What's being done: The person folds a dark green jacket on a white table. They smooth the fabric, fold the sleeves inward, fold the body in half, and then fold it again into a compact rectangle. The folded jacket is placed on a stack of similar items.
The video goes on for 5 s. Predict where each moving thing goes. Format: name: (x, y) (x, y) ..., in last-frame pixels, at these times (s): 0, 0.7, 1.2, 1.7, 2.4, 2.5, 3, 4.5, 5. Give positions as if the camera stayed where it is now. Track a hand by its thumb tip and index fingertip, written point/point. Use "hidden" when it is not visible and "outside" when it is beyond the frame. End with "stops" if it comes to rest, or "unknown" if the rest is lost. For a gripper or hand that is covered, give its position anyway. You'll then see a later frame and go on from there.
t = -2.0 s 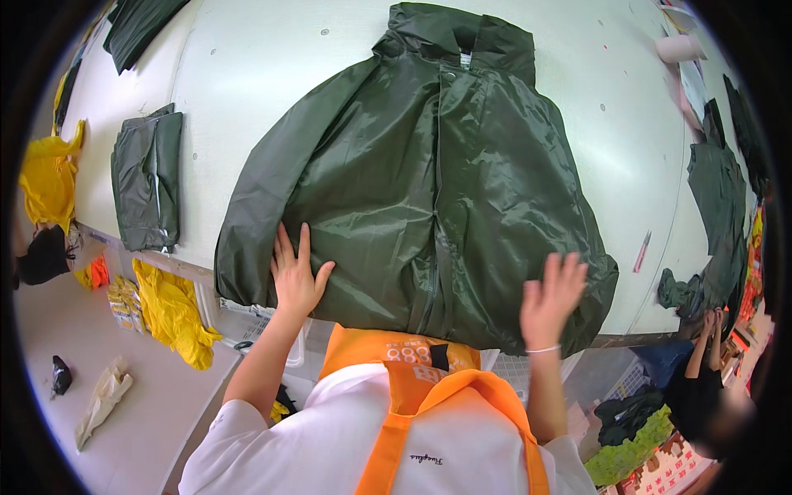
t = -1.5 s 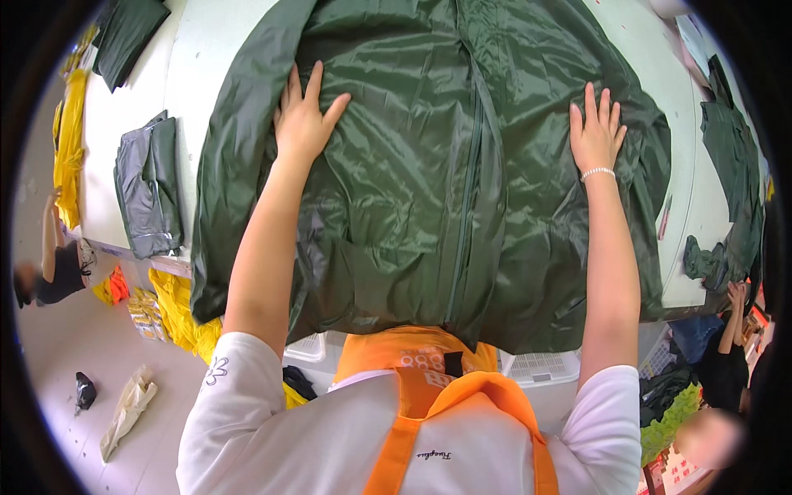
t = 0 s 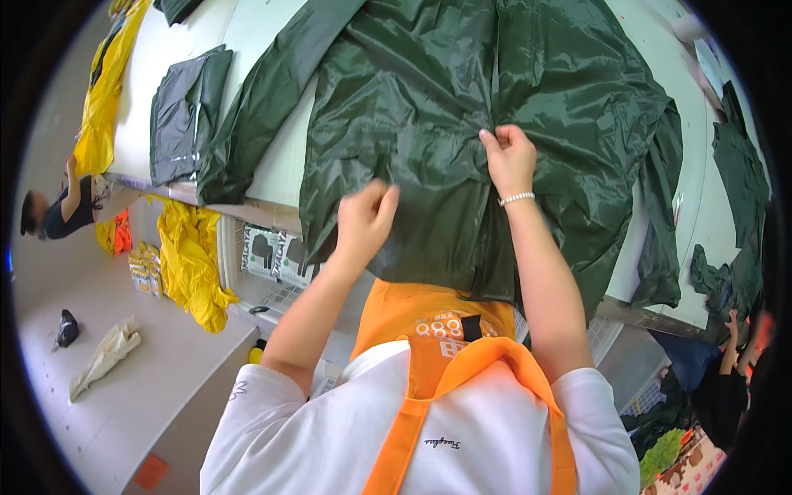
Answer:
dark green rain jacket: (476, 124) (477, 173) (487, 177) (440, 121) (500, 129) (510, 146) (355, 431) (474, 110) (470, 129)
small pink thread snips: hidden hidden hidden (679, 204) (704, 213) stops
left hand: (397, 195)/(391, 206) (452, 277)/(452, 281) (452, 275)/(455, 282) (337, 252)/(326, 250) (594, 149)/(554, 133) (574, 154)/(563, 142) outside (340, 117)/(314, 80) outside
right hand: (482, 131)/(492, 133) (483, 291)/(485, 283) (459, 299)/(457, 290) (662, 210)/(672, 200) (589, 168)/(591, 137) (578, 207)/(571, 174) (559, 162)/(591, 134) (555, 128)/(568, 96) (661, 112)/(667, 127)

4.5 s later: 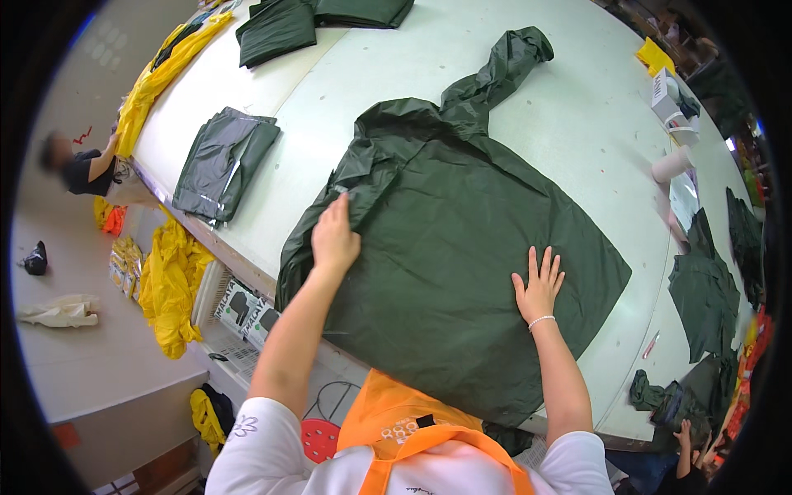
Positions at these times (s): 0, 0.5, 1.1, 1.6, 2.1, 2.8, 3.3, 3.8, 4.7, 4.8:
dark green rain jacket: (452, 254) (450, 261) (454, 226) (419, 237) (426, 230) (420, 243) (449, 261) (448, 275) (460, 217) (465, 217)
left hand: (349, 231)/(339, 194) (347, 99)/(331, 92) (358, 46)/(353, 50) (303, 225)/(289, 196) (319, 193)/(318, 163) (258, 274)/(258, 272) (270, 294)/(284, 303) (236, 296)/(251, 297) (294, 188)/(288, 197) (288, 190)/(285, 200)
right hand: (517, 276)/(534, 249) (622, 259)/(627, 272) (639, 273)/(630, 278) (513, 328)/(539, 312) (529, 257)/(547, 236) (479, 295)/(501, 271) (515, 416)/(550, 400) (539, 432)/(539, 428) (607, 334)/(603, 337) (603, 338)/(601, 342)

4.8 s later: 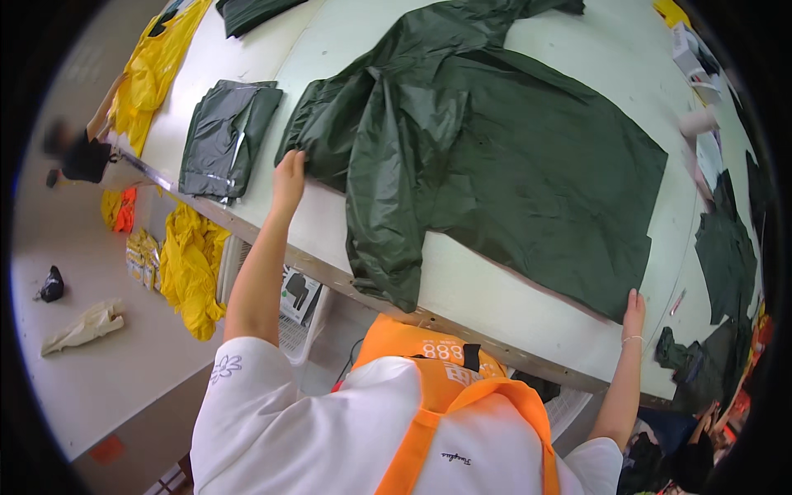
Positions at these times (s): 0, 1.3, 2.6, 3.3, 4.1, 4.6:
dark green rain jacket: (495, 167) (490, 204) (492, 185) (506, 192) (465, 250) (426, 226)
left hand: (298, 156)/(296, 166) (296, 200)/(289, 190) (397, 71)/(374, 56) (349, 110)/(341, 94) (341, 257)/(343, 236) (350, 263)/(355, 244)
right hand: (633, 291)/(630, 295) (628, 278)/(648, 269) (612, 170)/(615, 151) (647, 223)/(646, 195) (554, 332)/(575, 316) (467, 47)/(482, 49)

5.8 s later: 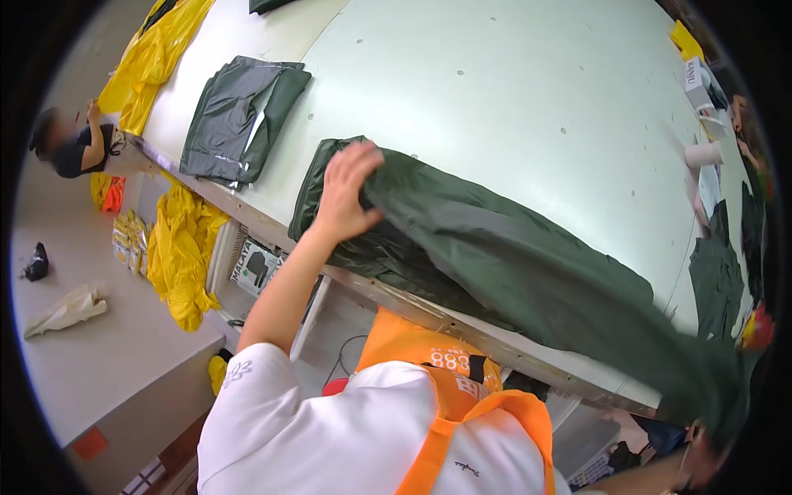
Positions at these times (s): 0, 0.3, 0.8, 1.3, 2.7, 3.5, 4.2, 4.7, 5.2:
dark green rain jacket: (483, 247) (476, 250) (533, 273) (529, 268) (499, 247) (463, 225) (400, 189) (394, 226) (398, 247)
folded dark green rain pants: (269, 5) (269, 5) (269, 5) (269, 5) (269, 5) (269, 5) (269, 5) (269, 5) (303, 3)
left hand: (370, 209)/(370, 173) (354, 145)/(351, 113) (396, 187)/(418, 149) (436, 206)/(416, 169) (541, 232)/(536, 244) (514, 229)/(510, 235) (457, 262)/(488, 193) (455, 284)/(490, 214) (460, 289)/(494, 223)
right hand: (733, 350)/(724, 325) (686, 446)/(685, 429) (666, 326)/(664, 320) (639, 306)/(634, 312) (516, 272)/(550, 253) (520, 287)/(542, 257) (494, 276)/(516, 242) outside (355, 2)/(354, 1)

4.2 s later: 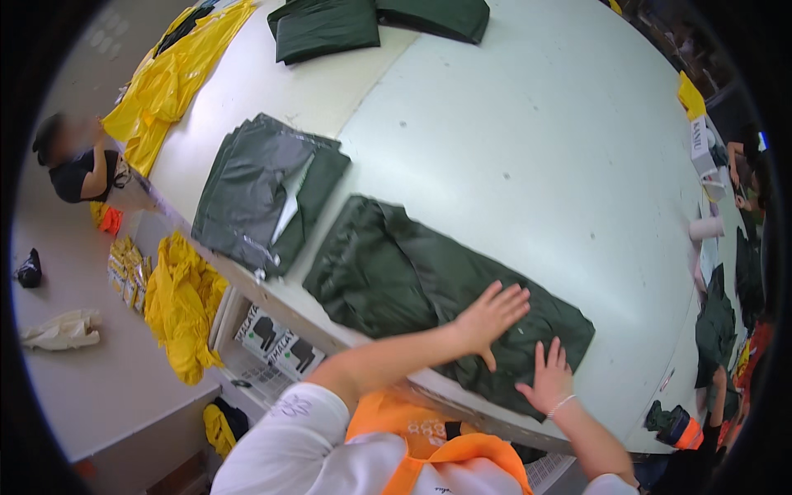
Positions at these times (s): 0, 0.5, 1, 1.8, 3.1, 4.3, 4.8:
dark green rain jacket: (439, 291) (425, 321) (428, 342) (409, 285) (423, 278) (515, 377) (515, 379)
folded dark green rain pants: (325, 28) (325, 28) (351, 63) (507, 353) (508, 361) hidden hidden
left hand: (490, 366)/(526, 304) (486, 384)/(525, 323) (490, 389)/(528, 332) (481, 329)/(500, 304) (421, 373)/(413, 342) (487, 430)/(500, 406) (450, 420)/(442, 411)
right hand: (521, 377)/(543, 346) (395, 52)/(402, 61) (405, 71)/(403, 70) (542, 397)/(553, 372) (505, 361)/(526, 336) (538, 428)/(546, 425) (537, 428)/(545, 432)

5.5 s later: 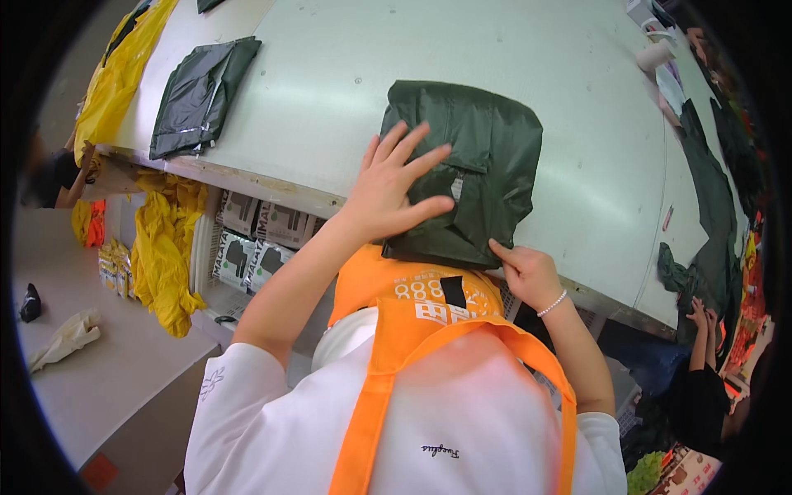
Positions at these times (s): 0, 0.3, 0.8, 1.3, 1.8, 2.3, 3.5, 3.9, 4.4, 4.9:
dark green rain jacket: (464, 167) (459, 170) (453, 171) (460, 144) (435, 101) (428, 104) (411, 223) (430, 179) (461, 175) (441, 237)
dark green plastic packaging pouch: (202, 99) (202, 99) (202, 99) (202, 99) (202, 99) (199, 93) (471, 113) (471, 102) (495, 77) (463, 116)
left hand: (444, 205)/(445, 150) (444, 208)/(446, 153) (418, 209)/(387, 194) (417, 189)/(395, 166) (400, 190)/(406, 168) (236, 90)/(234, 70) (454, 140)/(459, 138) (395, 119)/(409, 102) (398, 156)/(387, 157) (408, 218)/(398, 210)
right hand: (503, 262)/(492, 248) (476, 173)/(493, 147) (489, 185)/(524, 185) (463, 186)/(494, 145) (414, 158)/(442, 117) (412, 155)/(434, 114) (425, 305)/(427, 255) (433, 238)/(447, 202) (446, 215)/(468, 189) (452, 199)/(466, 182)

